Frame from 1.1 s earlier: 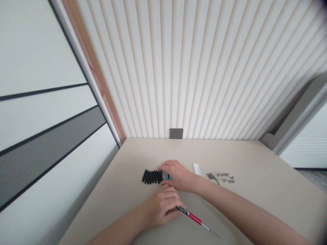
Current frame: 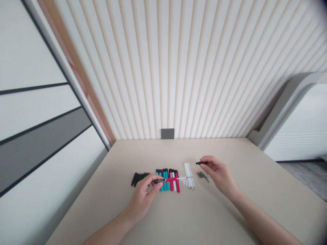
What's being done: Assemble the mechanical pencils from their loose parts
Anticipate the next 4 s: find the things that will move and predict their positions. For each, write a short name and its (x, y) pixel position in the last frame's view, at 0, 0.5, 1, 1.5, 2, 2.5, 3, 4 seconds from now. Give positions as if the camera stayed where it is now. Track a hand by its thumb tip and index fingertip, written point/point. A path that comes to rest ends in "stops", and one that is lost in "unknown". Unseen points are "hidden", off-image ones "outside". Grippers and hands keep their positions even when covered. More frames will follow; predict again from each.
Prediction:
red pencil barrel with refill: (171, 180) (168, 176) (171, 179) (172, 179) (172, 179) (176, 188) stops
black pencil grip: (202, 163) (201, 172) (199, 174) (200, 174) (196, 177) (190, 185) stops
left hand: (161, 183)/(163, 181) (160, 180)/(161, 177) (162, 184)/(164, 181) (162, 183)/(164, 180) (162, 184)/(164, 181) (166, 192)/(169, 189) (166, 191)/(169, 189) (165, 189)/(167, 186)
right hand: (202, 165)/(201, 162) (201, 175)/(199, 170) (199, 176)/(197, 173) (200, 176)/(197, 172) (197, 180)/(195, 175) (190, 189)/(188, 183) (192, 185)/(187, 182) (191, 191)/(187, 188)

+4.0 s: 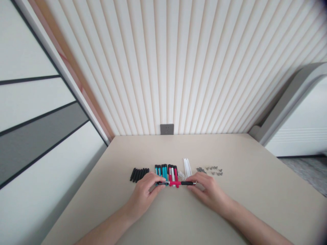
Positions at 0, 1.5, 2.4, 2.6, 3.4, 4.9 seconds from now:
red pencil barrel with refill: (174, 183) (177, 181) (174, 176) (174, 176) (174, 178) (177, 183)
black pencil grip: (188, 183) (189, 181) (186, 174) (185, 174) (187, 178) (188, 183)
metal cone tip: hidden hidden hidden (202, 166) (194, 177) (194, 182)
left hand: (163, 185)/(165, 182) (161, 185)/(163, 184) (158, 181)/(160, 179) (158, 181)/(160, 179) (159, 182)/(160, 181) (160, 185)/(164, 185)
right hand: (189, 187)/(185, 183) (192, 183)/(189, 185) (207, 167)/(207, 169) (203, 166)/(201, 167) (194, 178)/(192, 176) (193, 180)/(196, 192)

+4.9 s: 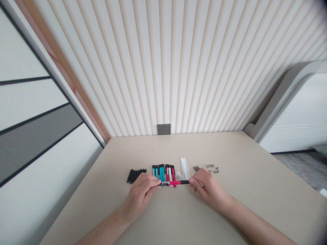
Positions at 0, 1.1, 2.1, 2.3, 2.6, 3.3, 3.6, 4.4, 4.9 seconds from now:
red pencil barrel with refill: (174, 183) (170, 182) (181, 197) (181, 198) (182, 200) (180, 196) stops
black pencil grip: (185, 182) (181, 189) (179, 212) (181, 214) (182, 217) (181, 212) stops
metal cone tip: (191, 182) hidden (179, 224) (181, 224) (182, 230) (182, 222) (183, 221) (183, 220) (180, 222)
left hand: (157, 186)/(161, 186) (156, 177)/(156, 168) (182, 191)/(182, 178) (183, 191)/(182, 177) (183, 191)/(182, 176) (183, 189)/(181, 181) stops
right hand: (190, 179)/(193, 192) (187, 193)/(190, 200) (184, 194)/(180, 171) (183, 193)/(179, 172) (183, 195)/(179, 169) (182, 197)/(178, 171) (181, 197)/(178, 172) (182, 195)/(180, 170) (182, 194)/(181, 168)

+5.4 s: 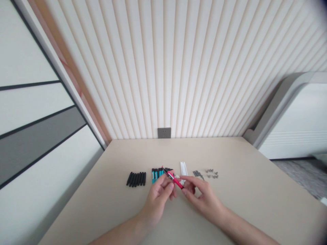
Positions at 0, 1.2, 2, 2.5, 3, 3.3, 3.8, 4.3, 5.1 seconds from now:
red pencil barrel with refill: (176, 182) (233, 143) stops
black pencil grip: (184, 189) (237, 146) stops
red pencil barrel: (173, 176) (173, 176) (173, 176) (173, 176) (173, 176) (172, 182) (172, 191) (167, 188) (166, 178)
right hand: (184, 189)/(179, 178) (235, 147)/(237, 144) (241, 147)/(239, 145) (241, 148)/(241, 144) (183, 178)/(178, 165) (173, 195)/(168, 172) (181, 205)/(175, 177) (175, 196)/(169, 194) (181, 180)/(175, 174)

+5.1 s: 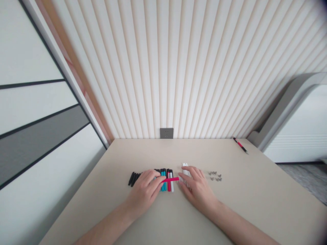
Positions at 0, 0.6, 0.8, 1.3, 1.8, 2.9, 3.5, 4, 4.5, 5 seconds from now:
red pencil barrel: (169, 180) (168, 180) (170, 182) (171, 187) (162, 178) (168, 182) (169, 183) (172, 189) (173, 186) (175, 182)
white refill tube: hidden hidden hidden hidden (190, 175) (192, 172) (188, 168) (175, 181) (174, 182) (178, 180)
left hand: (161, 182)/(166, 179) (162, 182)/(166, 179) (163, 184)/(168, 182) (168, 190)/(173, 187) (161, 183)/(164, 180) (161, 184)/(165, 183) (162, 185)/(164, 184) (167, 190)/(172, 190) (167, 191)/(172, 185) (164, 184)/(166, 182)
right hand: (183, 182)/(178, 175) (184, 184)/(182, 185) (187, 184)/(185, 184) (185, 191)/(182, 186) (194, 178)/(189, 176) (200, 179)/(200, 186) (197, 175)/(194, 174) (183, 188)/(178, 188) (185, 186)/(182, 193) (192, 184)/(184, 182)

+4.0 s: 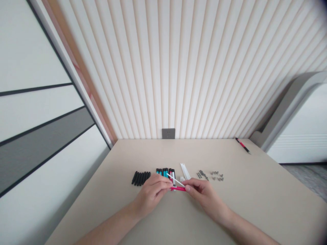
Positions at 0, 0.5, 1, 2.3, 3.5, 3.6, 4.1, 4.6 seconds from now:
red pencil barrel: (174, 189) (175, 185) (177, 182) (173, 182) (171, 179) (168, 176) stops
white refill tube: (176, 180) (176, 181) (180, 179) (189, 184) (189, 179) (186, 174) stops
left hand: (169, 188)/(174, 188) (169, 190)/(174, 183) (166, 183)/(168, 181) (164, 183)/(167, 180) (163, 181)/(165, 180) (161, 179)/(163, 177) stops
right hand: (185, 186)/(180, 187) (187, 185)/(184, 192) (193, 183)/(186, 181) (194, 186)/(188, 183) (200, 174)/(194, 173) (201, 172)/(196, 171) (198, 176)/(197, 179) (198, 176)/(194, 175)

